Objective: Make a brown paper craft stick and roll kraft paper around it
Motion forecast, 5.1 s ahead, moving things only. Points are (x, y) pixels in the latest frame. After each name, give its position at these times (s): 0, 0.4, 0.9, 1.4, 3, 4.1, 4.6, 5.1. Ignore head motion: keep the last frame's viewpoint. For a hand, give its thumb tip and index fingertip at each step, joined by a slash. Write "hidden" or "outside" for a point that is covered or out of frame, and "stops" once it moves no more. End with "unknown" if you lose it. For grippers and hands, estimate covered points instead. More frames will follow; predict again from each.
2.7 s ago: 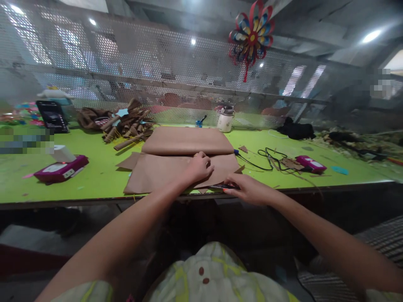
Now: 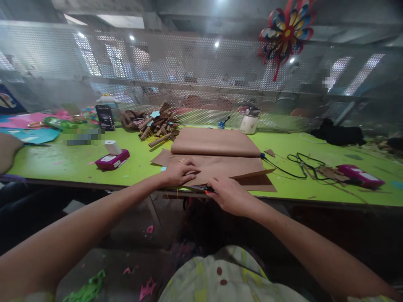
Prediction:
orange utility knife: (201, 190) (190, 190) hidden hidden (276, 175) stops
large folded kraft paper sheet: (215, 143) (215, 143) (215, 143) (215, 143) (215, 143) (212, 159) (208, 142) (207, 144)
kraft paper strip: (214, 169) (214, 169) (214, 169) (214, 169) (218, 150) (204, 140) (166, 127) (126, 113)
left hand: (195, 177)/(201, 172) (195, 176)/(200, 172) (192, 176)/(200, 172) (196, 175)/(200, 171) (183, 149)/(180, 153) (149, 155)/(154, 146) unknown
right hand: (209, 193)/(211, 191) (196, 193)/(198, 189) (181, 197)/(181, 189) (171, 214)/(170, 205) (266, 145)/(252, 149) (252, 178)/(243, 158) (239, 156)/(238, 160) (229, 139)/(230, 138)

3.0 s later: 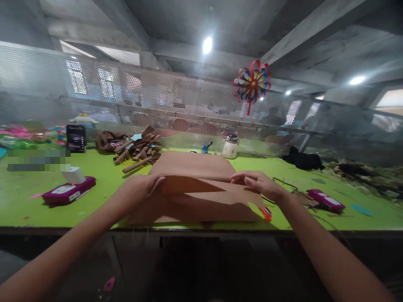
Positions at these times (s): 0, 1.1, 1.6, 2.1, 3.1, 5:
large folded kraft paper sheet: (194, 164) (194, 190) (191, 171) (191, 170) (198, 168) hidden
kraft paper strip: (196, 185) (184, 171) (145, 158) (101, 143) (127, 106) hidden
left hand: (162, 179)/(159, 184) (121, 188)/(129, 177) unknown
right hand: (245, 177)/(233, 179) (235, 211)/(225, 188) (221, 185)/(221, 190) (213, 166)/(214, 165) (205, 181)/(201, 178) unknown

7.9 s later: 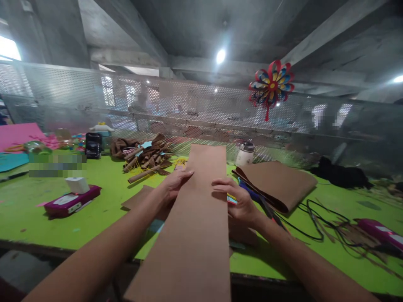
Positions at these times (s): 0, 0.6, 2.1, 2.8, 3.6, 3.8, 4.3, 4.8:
kraft paper strip: (200, 210) (203, 197) (207, 178) (219, 187) stops
left hand: (196, 173)/(198, 170) (194, 169)/(197, 164) (198, 174)/(200, 170) (209, 181)/(213, 176) (210, 185)/(214, 177) (211, 186)/(214, 178) (210, 187)/(213, 178) (210, 188)/(212, 175)
right hand: (220, 203)/(213, 194) (219, 212)/(212, 208) unknown

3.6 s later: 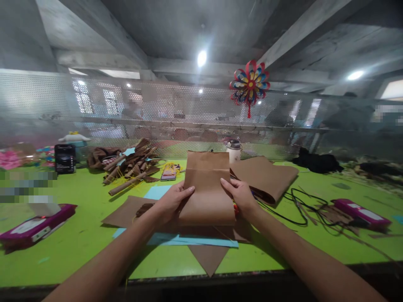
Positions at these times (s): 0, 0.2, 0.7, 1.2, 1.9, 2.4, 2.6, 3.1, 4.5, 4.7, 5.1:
kraft paper strip: (207, 191) (208, 190) (208, 192) (208, 190) (207, 189) (206, 190) (207, 191) (206, 191) (200, 216) (199, 218) (201, 219)
left hand: (197, 188)/(202, 179) (198, 189)/(203, 180) (198, 190)/(202, 181) (198, 192)/(200, 177) (197, 190)/(199, 175) (197, 188)/(200, 177) (196, 189)/(201, 179) (196, 189)/(201, 180) (193, 223)/(195, 207) (188, 222)/(187, 200) (198, 239)/(202, 238)
right hand: (222, 181)/(217, 182) (222, 181)/(217, 182) (221, 183)/(217, 184) (222, 183)/(217, 183) (220, 185)/(217, 182) (220, 185)/(216, 182) (220, 185)/(216, 182) (221, 185)/(218, 184) (200, 298)/(193, 250) stops

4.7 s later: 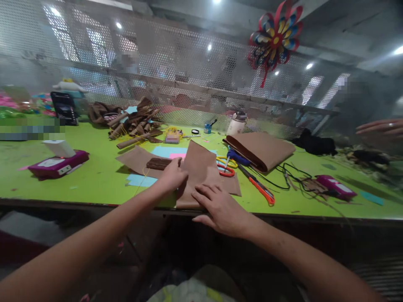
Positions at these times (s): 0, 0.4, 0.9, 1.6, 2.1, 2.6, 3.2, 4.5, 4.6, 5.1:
kraft paper strip: (198, 173) (200, 174) (201, 178) (203, 179) (201, 183) (202, 184) (201, 179) (202, 176) stops
left hand: (188, 175)/(187, 159) (197, 187)/(200, 188) (201, 198)/(199, 196) (200, 198)/(202, 197) (203, 230)/(206, 215) (202, 229)/(203, 216) (203, 224)/(201, 212) (191, 216)/(192, 204) (192, 216)/(191, 205) (206, 218)/(202, 203)
right hand: (195, 221)/(192, 195) (194, 220)/(191, 195) (199, 225)/(195, 201) (207, 226)/(199, 206) (209, 229)/(203, 208) (229, 225)/(222, 208) (214, 212)/(210, 198) (218, 210)/(214, 202) (220, 210)/(215, 202) (209, 221)/(206, 200)

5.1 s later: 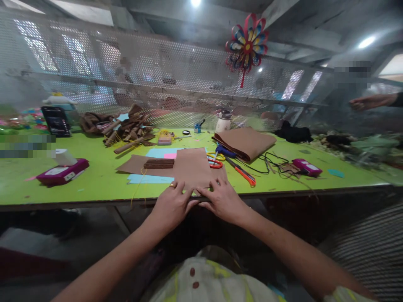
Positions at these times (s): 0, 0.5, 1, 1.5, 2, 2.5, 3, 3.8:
orange utility knife: (242, 172) (242, 172) (237, 167) (218, 155) (224, 162) (229, 180) (229, 182) (230, 183)
left hand: (197, 201)/(194, 191) (190, 195)/(187, 190) (188, 183)/(181, 184) (187, 187)/(181, 186) (186, 187)/(181, 186) (190, 181)/(189, 181) (198, 173)/(196, 173) (197, 176)/(202, 173)
right hand: (200, 204)/(197, 188) (220, 191)/(218, 182) (240, 170)/(241, 170) (222, 158)/(219, 155) (226, 166)/(221, 161) (230, 185)/(223, 181) stops

